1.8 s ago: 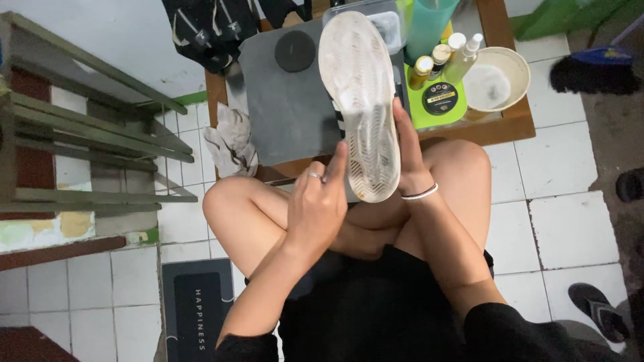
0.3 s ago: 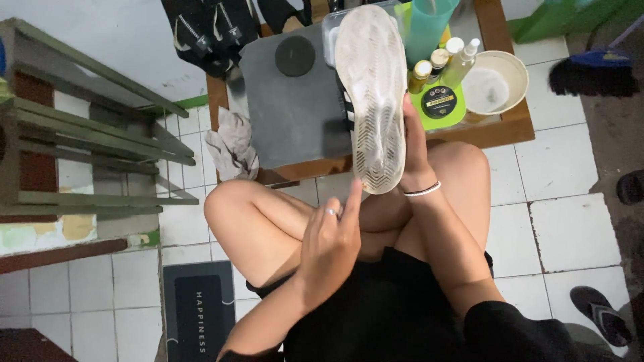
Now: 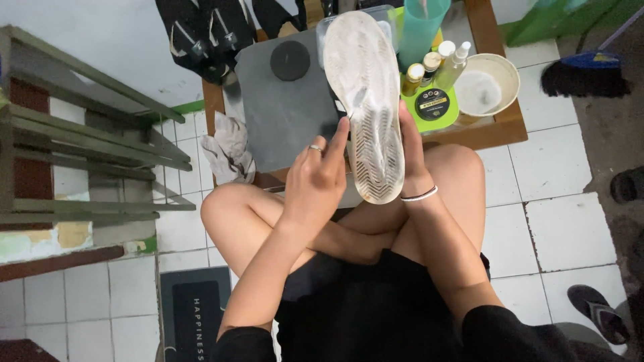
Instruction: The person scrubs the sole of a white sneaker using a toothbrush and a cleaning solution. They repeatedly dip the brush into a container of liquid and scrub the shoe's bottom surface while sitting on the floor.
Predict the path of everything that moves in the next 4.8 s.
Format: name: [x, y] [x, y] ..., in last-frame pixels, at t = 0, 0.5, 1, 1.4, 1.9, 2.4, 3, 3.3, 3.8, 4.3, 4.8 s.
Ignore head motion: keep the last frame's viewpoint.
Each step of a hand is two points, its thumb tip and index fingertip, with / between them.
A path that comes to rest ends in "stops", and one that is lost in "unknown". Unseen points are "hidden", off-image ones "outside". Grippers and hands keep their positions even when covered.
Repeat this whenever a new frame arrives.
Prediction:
white sneaker with black stripes: [368, 106] [365, 109] [363, 114] [367, 110] [356, 122] [362, 113] [367, 110] [362, 111] [367, 108] [373, 108] [367, 111]
clear toothbrush: [348, 115] [364, 184] [349, 124] [351, 187] [348, 120] [367, 199] [359, 202] [339, 151] [358, 185] [383, 197] [378, 174]
left hand: [332, 152]/[347, 117] [345, 209]/[366, 187] [327, 149]/[350, 129] [331, 211]/[353, 191] [333, 150]/[349, 122] [347, 224]/[369, 201] [343, 239]/[353, 205] [326, 182]/[338, 154] [344, 214]/[358, 189] [363, 235]/[380, 200] [359, 207]/[374, 171]
right hand: [411, 104]/[382, 101] [406, 104]/[377, 104] [404, 105]/[374, 108] [399, 104]/[369, 110] [392, 115]/[364, 122] [393, 106]/[363, 113] [396, 105]/[365, 110] [395, 104]/[362, 109] [404, 96]/[369, 98] [399, 96]/[370, 94] [392, 105]/[362, 100]

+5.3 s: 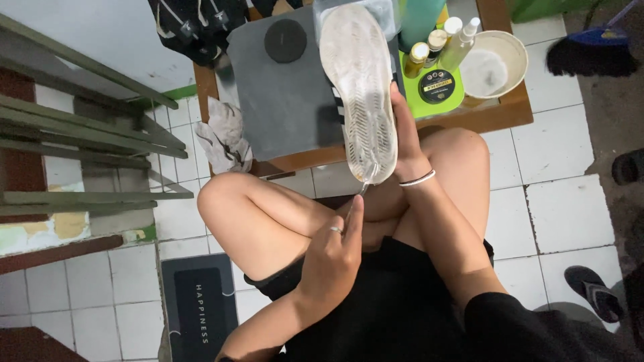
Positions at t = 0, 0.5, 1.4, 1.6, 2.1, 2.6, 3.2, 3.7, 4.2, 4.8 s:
white sneaker with black stripes: [362, 94] [364, 94] [368, 91] [366, 87] [360, 90] [359, 95] [355, 100] [349, 104] [348, 106] [350, 110]
clear toothbrush: [362, 192] [360, 192] [378, 188] [354, 163] [344, 139] [343, 143] [335, 127] [324, 113] [313, 102] [336, 113]
left hand: [343, 230]/[357, 196] [349, 222]/[361, 196] [361, 222]/[373, 191] [343, 192]/[355, 163] [337, 173]/[344, 145] [334, 177]/[346, 147] [333, 163]/[337, 131] [322, 151]/[327, 116] [312, 141]/[314, 105] [332, 152]/[340, 117]
right hand: [388, 90]/[366, 74] [398, 77]/[366, 76] [398, 75]/[366, 76] [397, 76]/[365, 76] [397, 81]/[364, 79] [400, 84]/[362, 88] [389, 87]/[354, 95] [386, 92]/[352, 99] [381, 95]/[351, 103] [382, 95]/[351, 105]

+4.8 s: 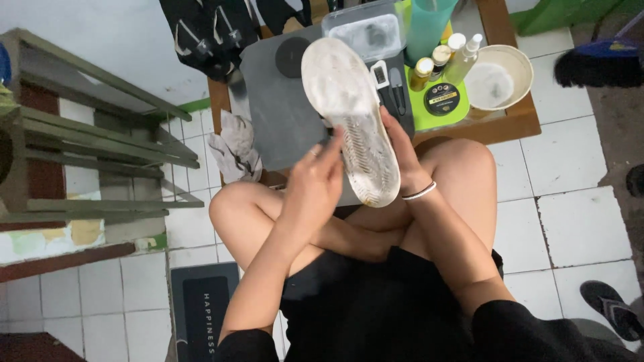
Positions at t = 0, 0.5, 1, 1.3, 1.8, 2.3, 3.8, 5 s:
clear toothbrush: [341, 124] [334, 119] [343, 107] [308, 59] [316, 58] [301, 72] [348, 92] [372, 172]
left hand: [338, 161]/[345, 128] [327, 154]/[336, 125] [330, 143]/[342, 112] [305, 93]/[309, 65] [311, 90]/[316, 63] [298, 96]/[303, 86] [336, 127]/[348, 95] [365, 206]/[376, 176]
right hand: [386, 106]/[356, 116] [387, 106]/[358, 116] [392, 106]/[363, 113] [382, 104]/[351, 117] [385, 100]/[356, 113] [388, 96]/[359, 109] [389, 96]/[359, 105] [395, 91]/[360, 98]

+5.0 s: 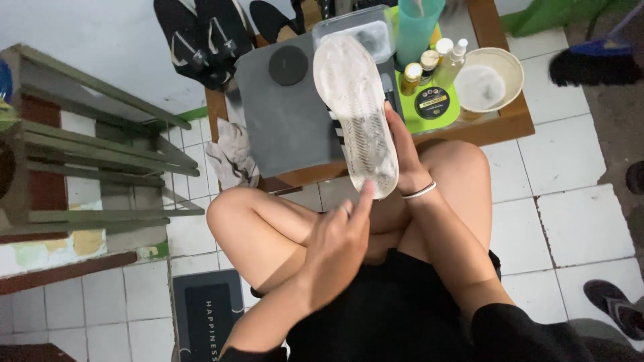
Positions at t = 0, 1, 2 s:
clear toothbrush: [369, 178] [378, 201] [358, 161]
left hand: [363, 211]/[373, 182] [363, 238]/[373, 204] [351, 190]/[361, 158]

